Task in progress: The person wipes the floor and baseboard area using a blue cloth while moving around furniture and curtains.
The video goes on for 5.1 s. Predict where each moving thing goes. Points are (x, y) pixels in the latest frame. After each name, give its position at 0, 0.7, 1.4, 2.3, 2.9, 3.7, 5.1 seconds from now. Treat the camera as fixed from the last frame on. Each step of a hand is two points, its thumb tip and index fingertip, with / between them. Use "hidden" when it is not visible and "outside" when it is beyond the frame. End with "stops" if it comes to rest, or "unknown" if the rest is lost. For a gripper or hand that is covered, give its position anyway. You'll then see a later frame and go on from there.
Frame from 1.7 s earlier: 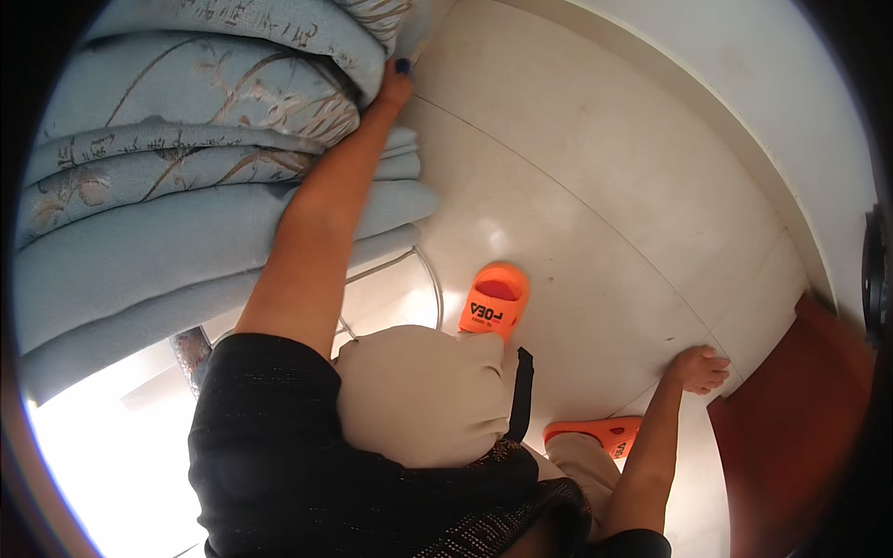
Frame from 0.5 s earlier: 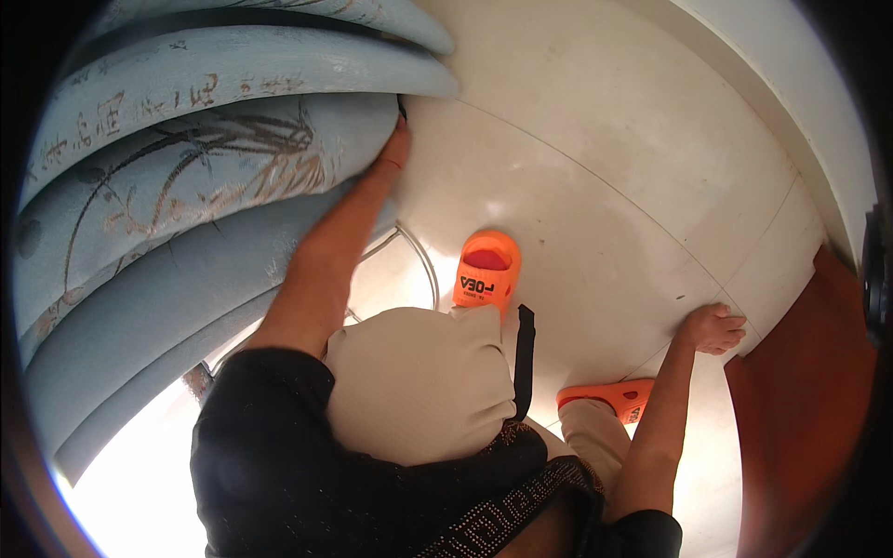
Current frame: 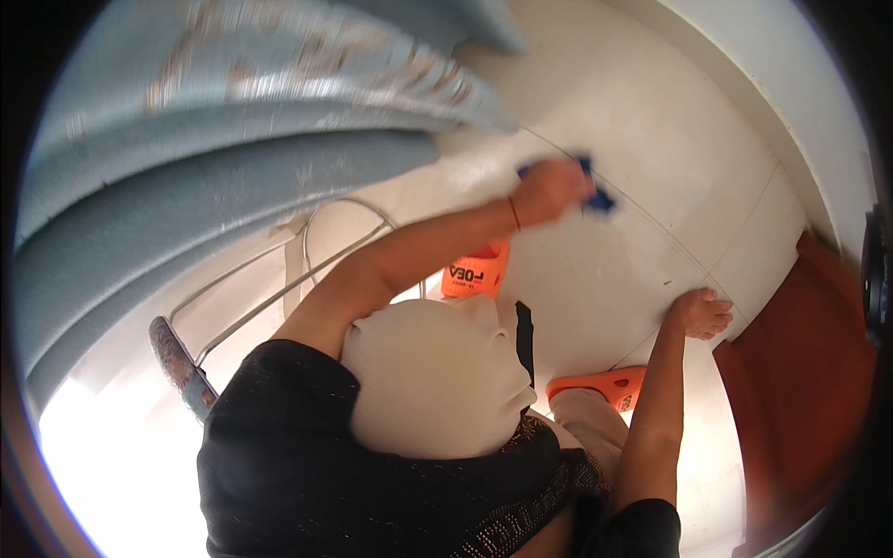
blue cloth: (579, 184) (513, 162) (625, 178) (585, 49) (683, 123) (598, 222) (743, 136)
left hand: (574, 182)/(577, 180) (496, 172)/(499, 166) (607, 192)/(612, 194) (581, 78)/(600, 71) (688, 113)/(683, 79) (533, 92)/(499, 73) (526, 100)/(492, 81)
right hand: (715, 296)/(730, 307) (714, 300)/(728, 309) (712, 294)/(728, 305) (704, 296)/(723, 306) (713, 252)/(742, 262) (608, 254)/(613, 242) (729, 136)/(741, 131)

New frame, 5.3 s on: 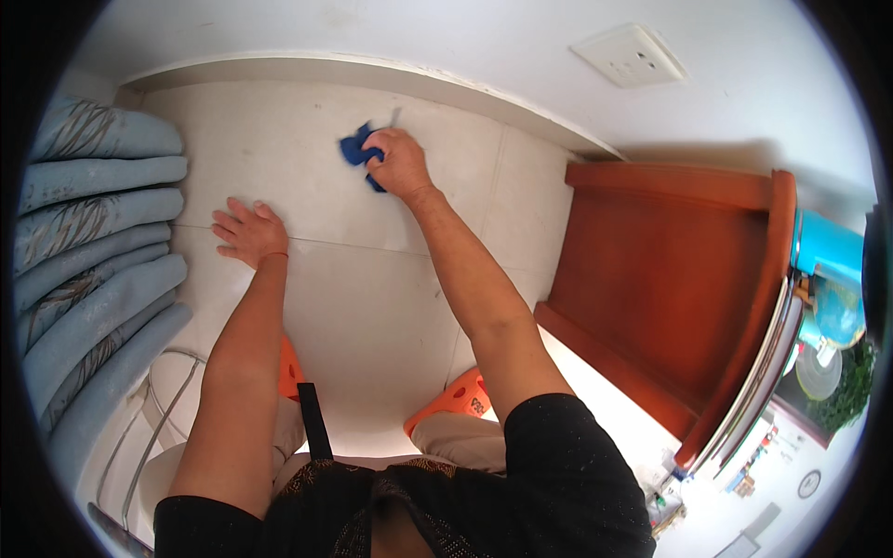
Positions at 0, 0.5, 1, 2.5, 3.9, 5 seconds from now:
blue cloth: (366, 151) (513, 219) (550, 208) (560, 186) (494, 277) (491, 129)
right hand: (379, 157)/(375, 144) (500, 241)/(511, 224) (537, 218)/(549, 208) (550, 181)/(556, 168) (489, 282)/(502, 265) (478, 145)/(489, 127)

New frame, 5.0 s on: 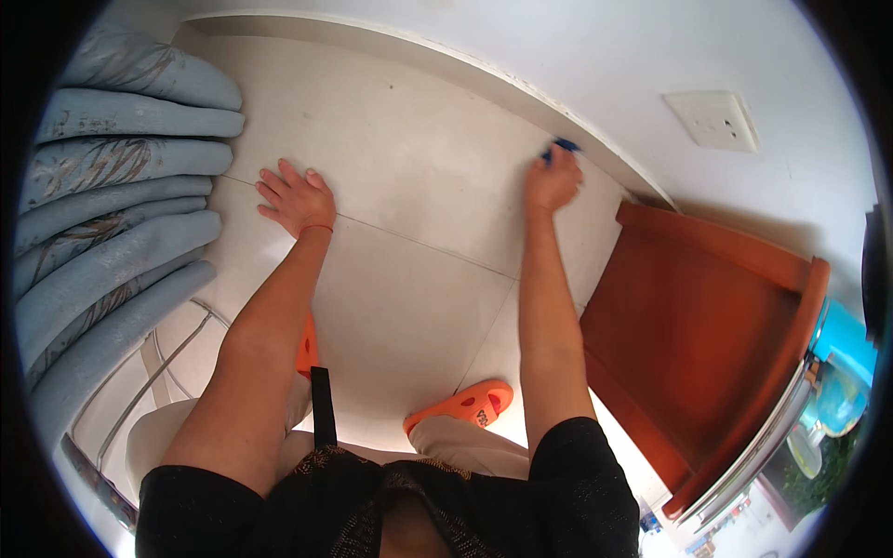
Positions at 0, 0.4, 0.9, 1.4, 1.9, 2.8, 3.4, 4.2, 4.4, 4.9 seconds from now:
blue cloth: (560, 151) (467, 106) (429, 89) (374, 259) (412, 199) (378, 35) (470, 65) (192, 22) (205, 25) (371, 28)
light blue patterned curtain: (123, 202) (123, 202) (123, 202) (123, 202) (123, 202) (123, 202) (123, 202) (45, 247) (43, 240) (73, 193)
left hand: (310, 173)/(280, 163) (307, 174)/(278, 163) (309, 178)/(279, 168) (298, 166)/(280, 150) (379, 178)/(378, 154) (390, 52)/(386, 25) (478, 94)/(483, 88) (202, 27)/(188, 30) (225, 31)/(212, 29) (379, 70)/(380, 45)
right hand: (544, 164)/(557, 149) (478, 126)/(475, 102) (419, 112)/(419, 93) (384, 269)/(373, 274) (425, 190)/(423, 168) (531, 272)/(554, 275) (534, 273)/(556, 275) (545, 278)/(565, 281) (546, 279)/(567, 282) (538, 276)/(558, 280)

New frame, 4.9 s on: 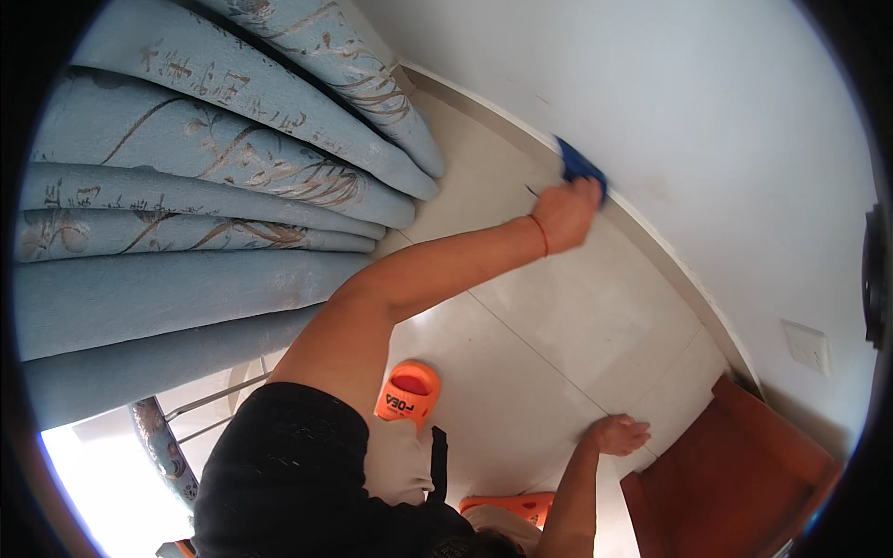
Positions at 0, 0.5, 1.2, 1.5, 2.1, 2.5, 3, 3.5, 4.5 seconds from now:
blue cloth: (582, 170) (593, 194) (767, 363) (725, 335) (488, 155) (476, 158) (552, 350) (389, 163) (396, 180)
light blue patterned curtain: (209, 202) (209, 202) (209, 202) (209, 202) (209, 202) (209, 202) (209, 202) (191, 198) (199, 277)
left hand: (579, 214)/(586, 190) (600, 201)/(590, 181) (749, 388)/(759, 391) (709, 344)/(715, 343) (489, 169)/(476, 150) (501, 169)/(496, 158) (544, 346)/(561, 344) (389, 152)/(379, 149) (406, 199)/(403, 187)

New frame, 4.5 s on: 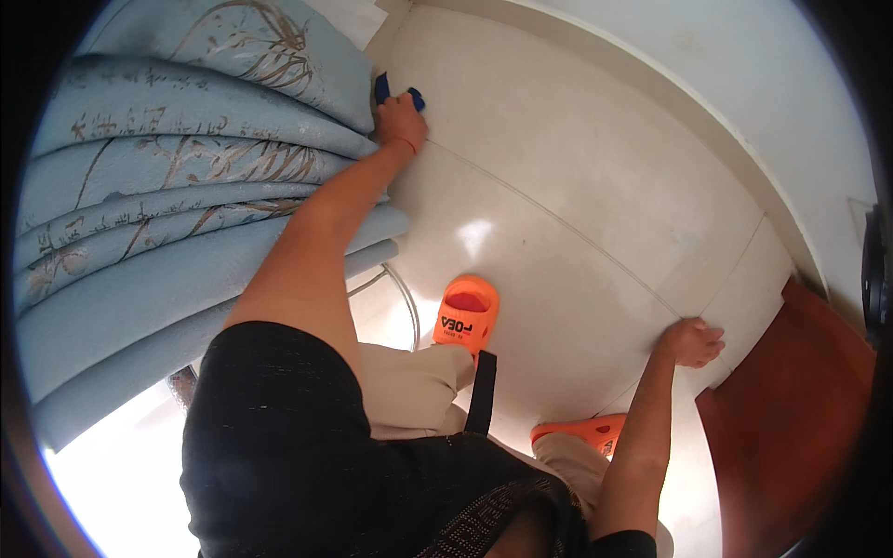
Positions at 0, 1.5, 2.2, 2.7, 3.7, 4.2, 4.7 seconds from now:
blue cloth: (398, 95) (514, 226) (501, 176) (408, 66) (443, 98) (542, 150) (484, 68)
light blue patterned curtain: (188, 181) (188, 181) (188, 181) (191, 188) (214, 176) (214, 176) (222, 149)
left hand: (414, 112)/(407, 101) (487, 226)/(495, 206) (489, 219)/(491, 203) (420, 93)/(409, 70) (453, 131)/(445, 118) (516, 152)/(520, 145) (490, 96)/(488, 75)

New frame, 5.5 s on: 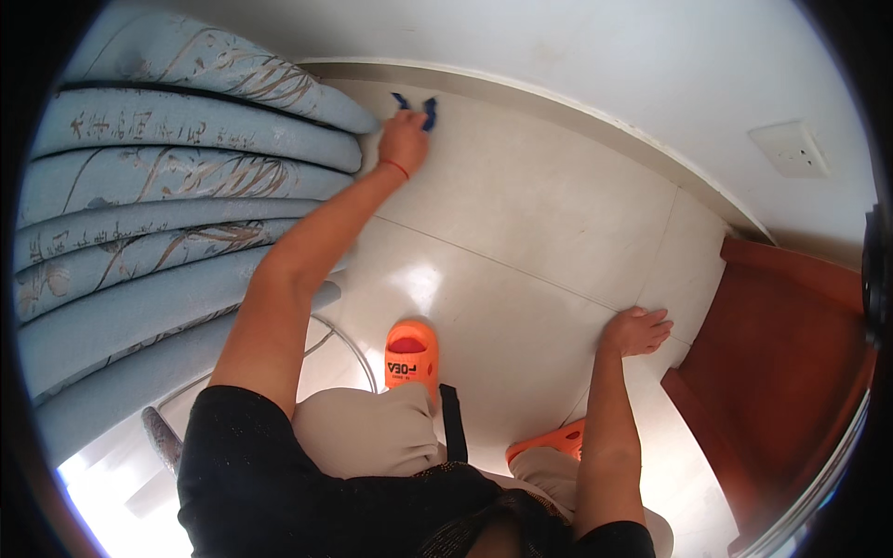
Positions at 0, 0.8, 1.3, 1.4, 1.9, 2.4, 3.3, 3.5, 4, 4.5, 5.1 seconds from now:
blue cloth: (419, 110) (594, 235) (552, 176) (554, 161) (539, 120) (514, 139) (505, 240) (502, 242) (464, 243) (473, 281) (711, 242)
left hand: (418, 131)/(424, 121) (599, 209)/(606, 204) (620, 152)/(632, 139) (584, 131)/(595, 112) (445, 78)/(448, 65) (428, 93)/(433, 83) (412, 207)/(415, 185) (441, 214)/(436, 196) (421, 156)/(415, 155) (417, 192)/(419, 162) (422, 194)/(420, 158)
right hand: (646, 312)/(667, 314) (646, 310)/(669, 314) (617, 164)/(624, 113) (637, 133)/(641, 126) (667, 92)/(674, 96) (646, 155)/(655, 148) (581, 250)/(591, 232) (564, 238)/(585, 227) (499, 221)/(511, 209) (476, 300)/(477, 282) (704, 257)/(714, 243)

